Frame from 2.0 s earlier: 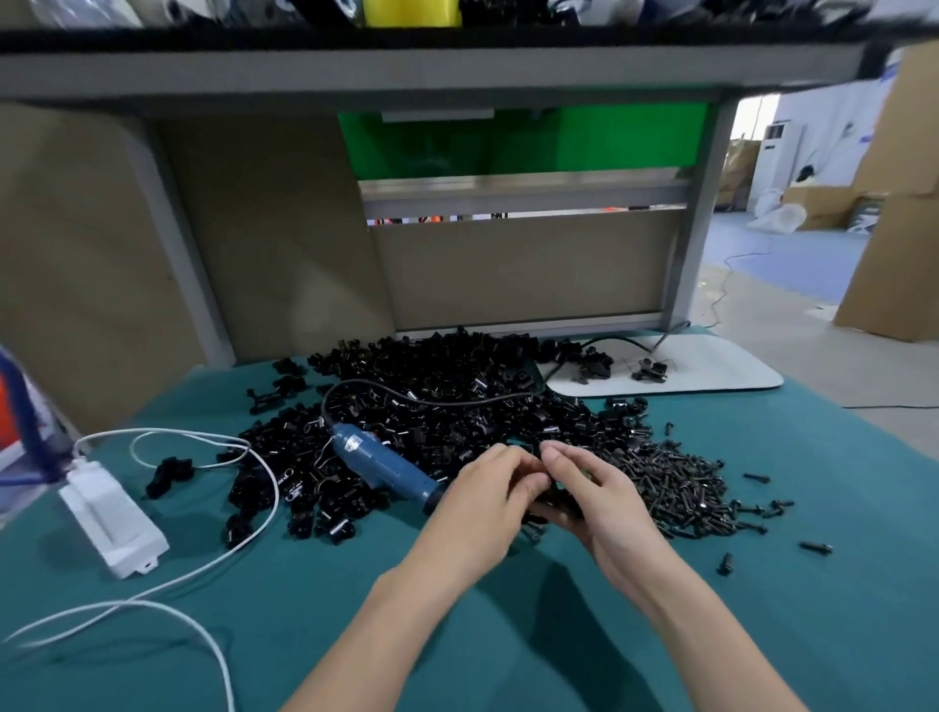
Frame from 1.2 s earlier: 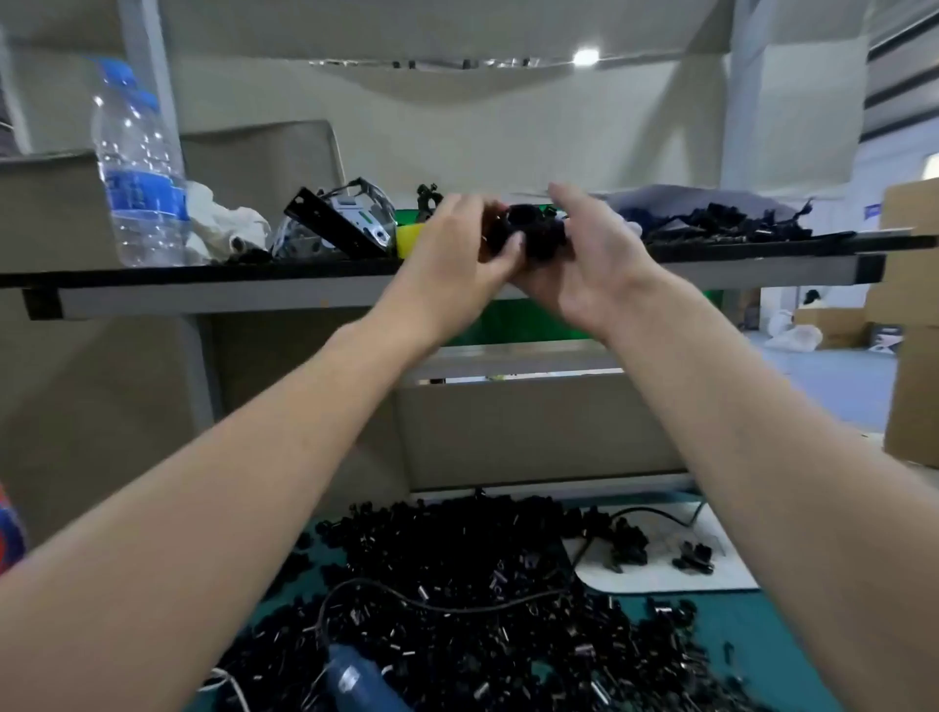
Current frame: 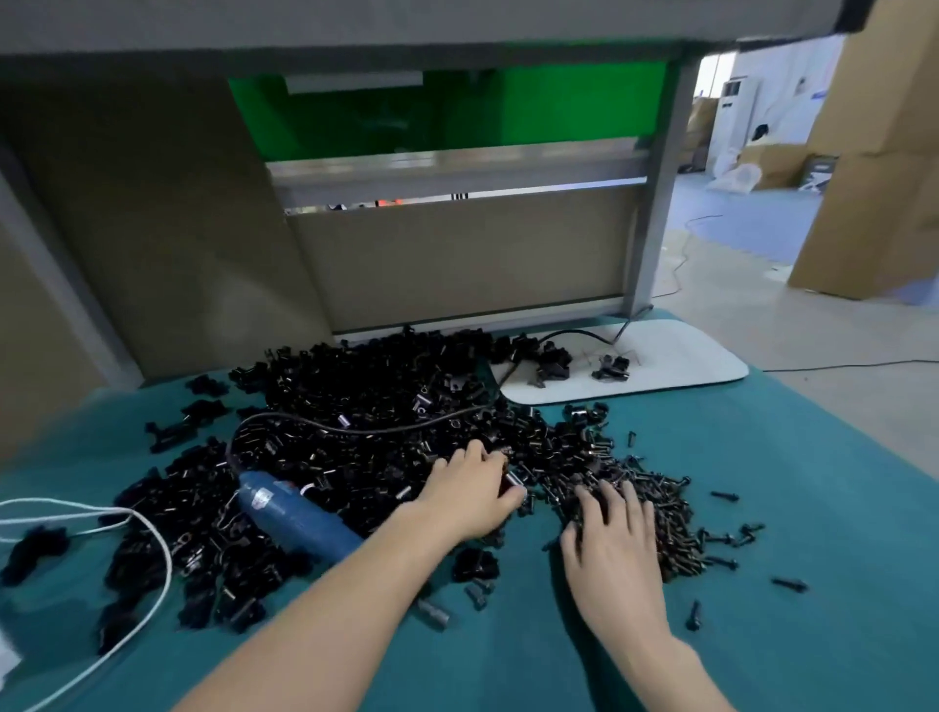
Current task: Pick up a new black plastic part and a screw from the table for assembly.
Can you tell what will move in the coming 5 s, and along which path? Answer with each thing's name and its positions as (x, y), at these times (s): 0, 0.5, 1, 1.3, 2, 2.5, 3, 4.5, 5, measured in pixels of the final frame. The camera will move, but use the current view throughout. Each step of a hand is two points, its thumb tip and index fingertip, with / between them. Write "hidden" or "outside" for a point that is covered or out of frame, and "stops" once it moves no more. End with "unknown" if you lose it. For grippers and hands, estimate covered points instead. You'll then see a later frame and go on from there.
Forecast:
black plastic clamp half: (509, 479) (474, 475) (293, 525) (346, 535) (393, 616) (418, 596) (425, 606) hidden hidden
black plastic clamp half: hidden hidden (575, 427) (566, 437) (460, 598) (458, 612) (445, 617) hidden hidden
left hand: (521, 488)/(497, 462) (483, 487)/(473, 470) (316, 525)/(308, 518) (341, 534)/(350, 518) (376, 578)/(412, 565) (420, 608)/(433, 560) (434, 610)/(441, 561) (578, 505)/(570, 482) (551, 512)/(547, 506)
right hand: (573, 517)/(585, 480) (582, 506)/(580, 473) (578, 434)/(579, 417) (559, 428)/(564, 433) (465, 597)/(467, 554) (451, 582)/(423, 594) (446, 592)/(432, 551) unknown

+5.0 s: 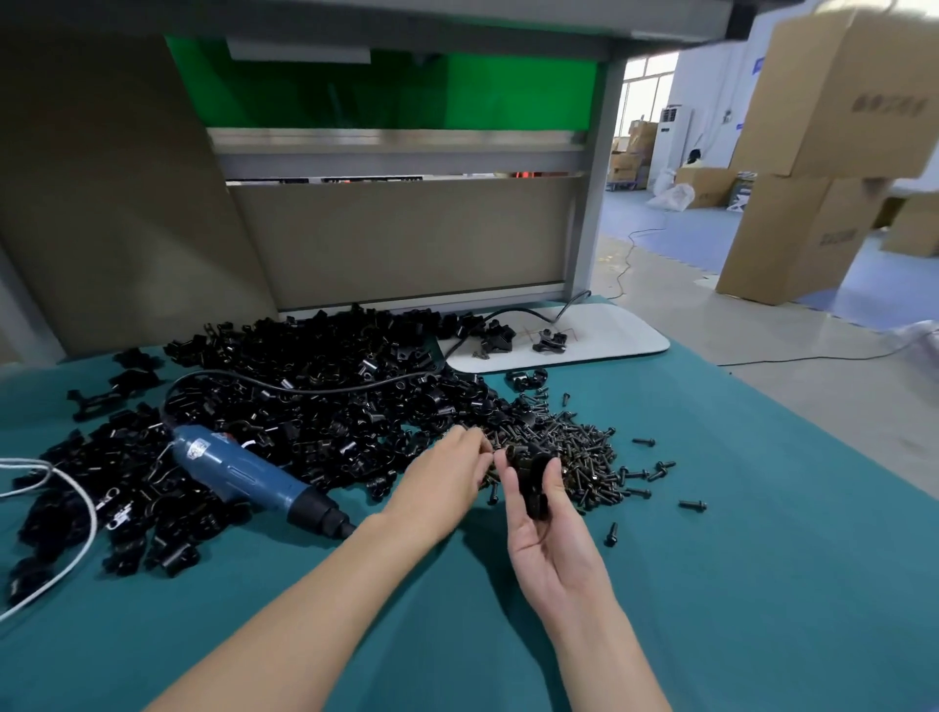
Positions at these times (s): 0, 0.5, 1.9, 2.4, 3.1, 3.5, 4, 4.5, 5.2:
black plastic clamp half: hidden (454, 489) (389, 537) (388, 538) (391, 536) (404, 510) (559, 481) (429, 509) (423, 527)
black plastic clamp half: hidden (464, 495) (417, 543) (417, 544) (418, 543) (440, 513) (569, 493) (451, 518) (437, 536)
dark metal screw: hidden (390, 477) (362, 526) (365, 533) (373, 529) (384, 518) hidden hidden hidden
left hand: (486, 453)/(483, 449) (392, 476)/(396, 475) (349, 514)/(363, 528) (355, 519)/(368, 535) (369, 526)/(370, 516) (375, 535)/(374, 515) (487, 488)/(488, 472) (386, 513)/(391, 496) (407, 521)/(404, 531)

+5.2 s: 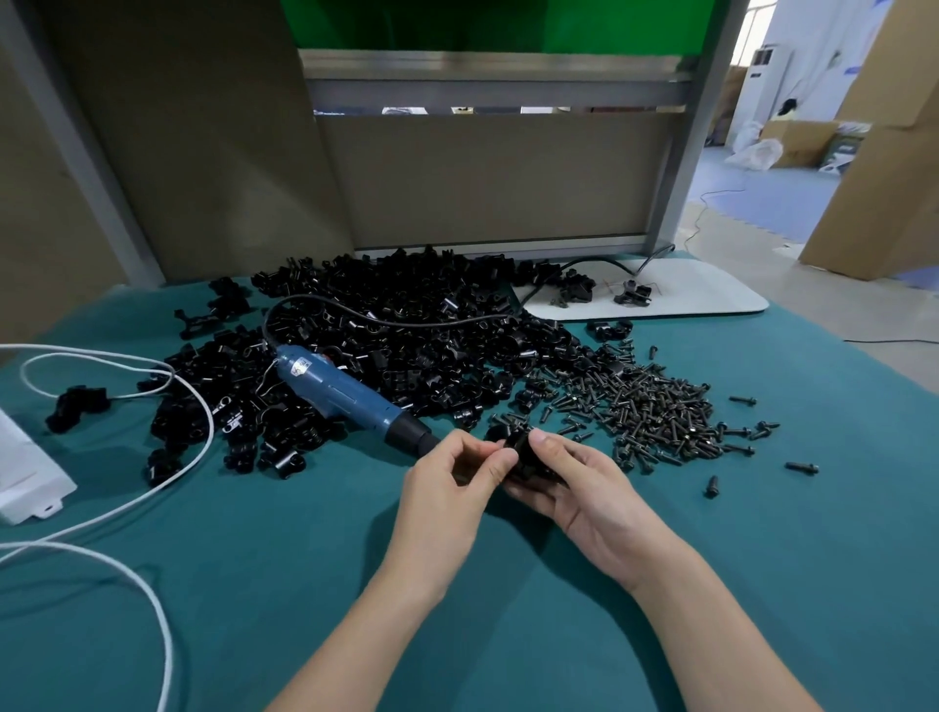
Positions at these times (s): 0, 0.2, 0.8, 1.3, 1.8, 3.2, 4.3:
black plastic clamp half: (524, 457) (527, 462) (521, 470) (527, 474) stops
black plastic clamp half: (538, 467) (543, 477) (534, 482) (541, 484) (537, 484) (543, 488) (545, 487)
left hand: (510, 449)/(506, 458) (520, 455)/(516, 466) (513, 460)/(508, 473) (515, 468)/(511, 483) (512, 462)/(507, 483) (520, 467)/(496, 500) (514, 460)/(509, 477)
right hand: (532, 432)/(498, 443) (529, 429)/(494, 443) (515, 436)/(496, 440) (522, 441)/(504, 437) stops

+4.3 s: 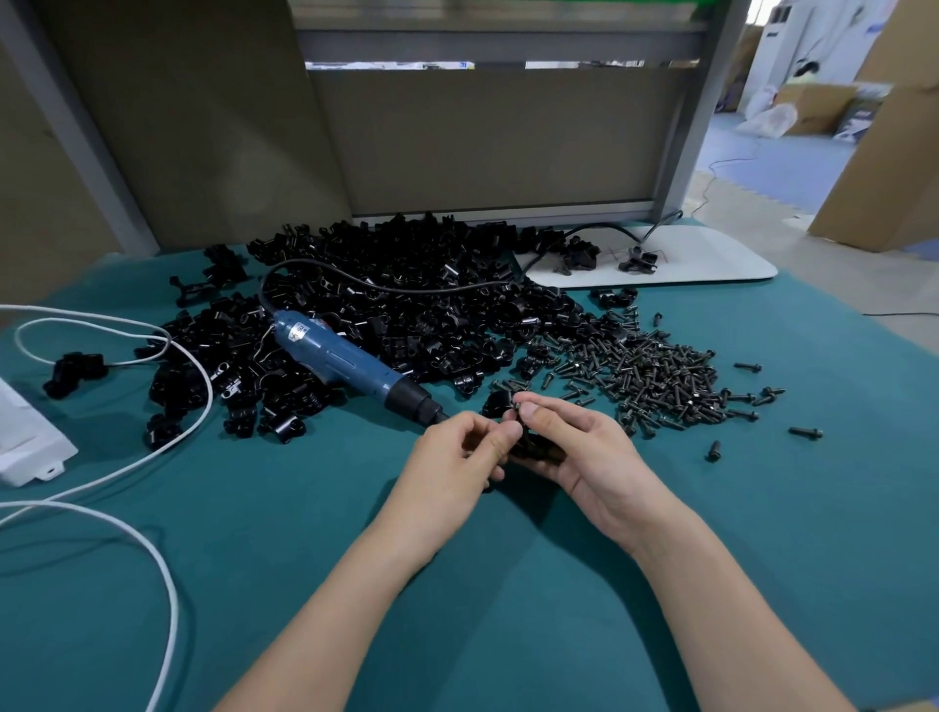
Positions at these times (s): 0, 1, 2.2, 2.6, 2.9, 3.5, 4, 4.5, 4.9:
black plastic clamp half: (530, 440) (542, 422) (687, 394) (710, 397) (706, 398) (544, 417) (533, 427) (538, 428) (532, 433)
black plastic clamp half: (546, 449) (558, 432) (696, 416) (716, 421) (713, 421) (562, 427) (549, 438) stops
left hand: (515, 423)/(510, 441) (488, 397)/(497, 399) (474, 331)/(470, 301) (601, 377)/(604, 356) (619, 371)/(613, 355) (506, 413)/(518, 400) (514, 425)/(519, 416) (522, 426)/(517, 401) (511, 432)/(518, 422)
right hand: (528, 408)/(510, 397) (547, 393)/(531, 381) (713, 364)/(696, 356) (742, 370)/(717, 359) (739, 369)/(713, 358) (552, 385)/(525, 382) (538, 398)/(517, 389) stops

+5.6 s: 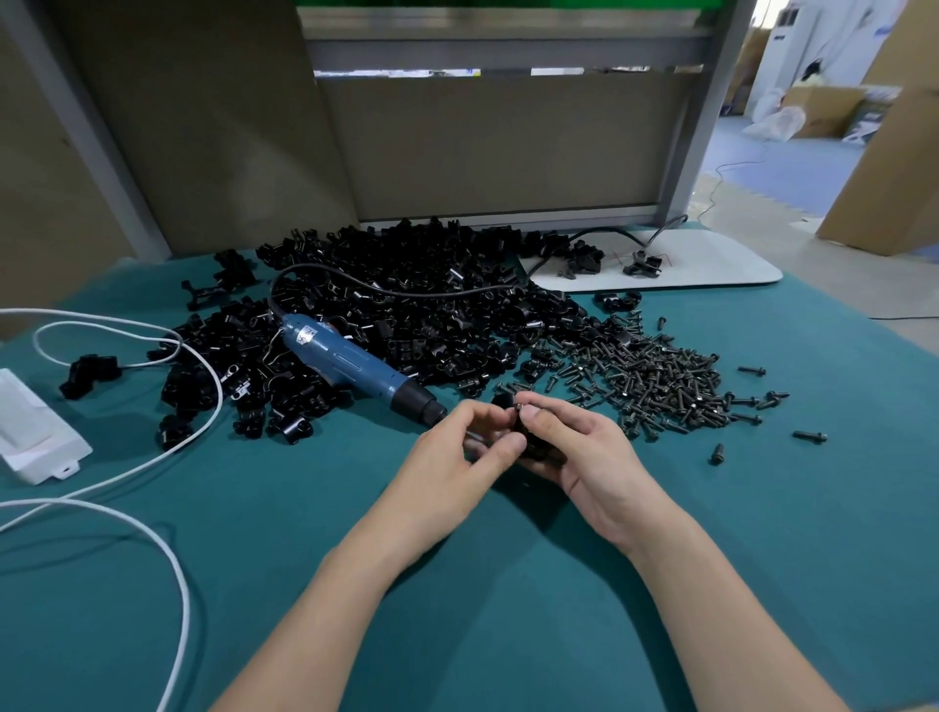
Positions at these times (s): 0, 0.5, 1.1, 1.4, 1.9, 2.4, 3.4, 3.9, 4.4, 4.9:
black plastic clamp half: (549, 451) (546, 451) (548, 450) (546, 453) (564, 438) (562, 444) (548, 442) (547, 443) stops
left hand: (520, 436)/(514, 427) (523, 438)/(513, 430) (521, 433)/(513, 445) (514, 451)/(513, 450) (415, 398)/(433, 391) (526, 437)/(534, 429) (507, 434)/(516, 419) (504, 428)/(510, 421) (497, 424)/(501, 414) (517, 434)/(514, 443)
right hand: (527, 410)/(511, 396) (526, 412)/(509, 398) (529, 414)/(511, 400) (527, 416)/(510, 402) (547, 397)/(524, 400) (540, 400)/(520, 397) (537, 405)/(515, 396) (533, 405)/(517, 390) stops

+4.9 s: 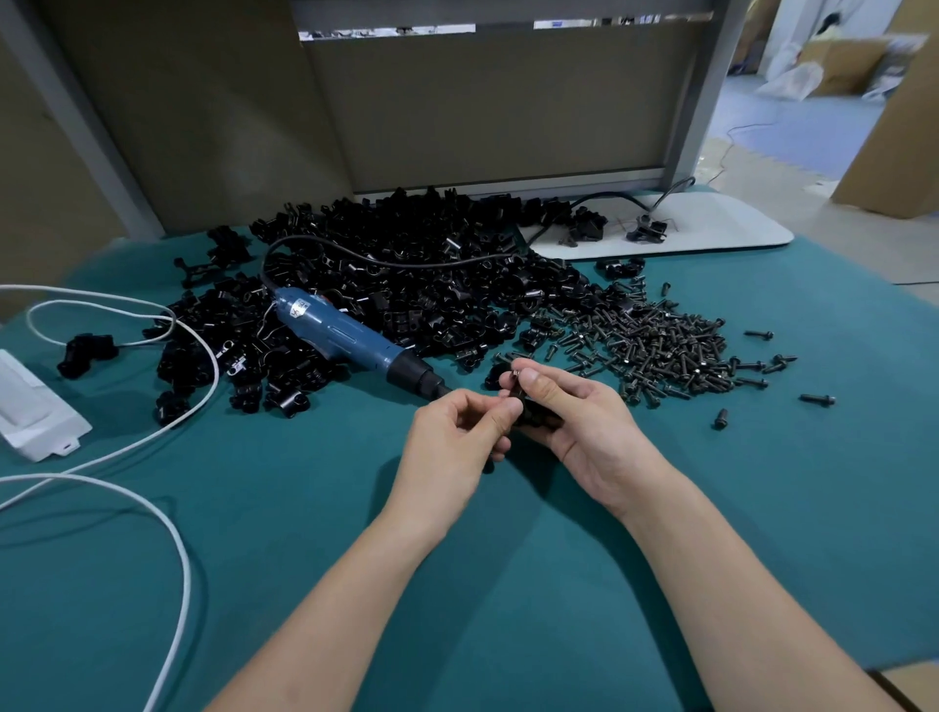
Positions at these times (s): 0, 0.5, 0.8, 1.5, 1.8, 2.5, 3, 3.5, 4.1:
left hand: (514, 402)/(512, 411) (514, 406)/(512, 389) (510, 408)/(509, 418) (510, 407)/(509, 399) (512, 415)/(512, 418) (512, 427)/(516, 423) (516, 429)/(524, 414) (513, 422)/(515, 417) (517, 420)/(516, 419)

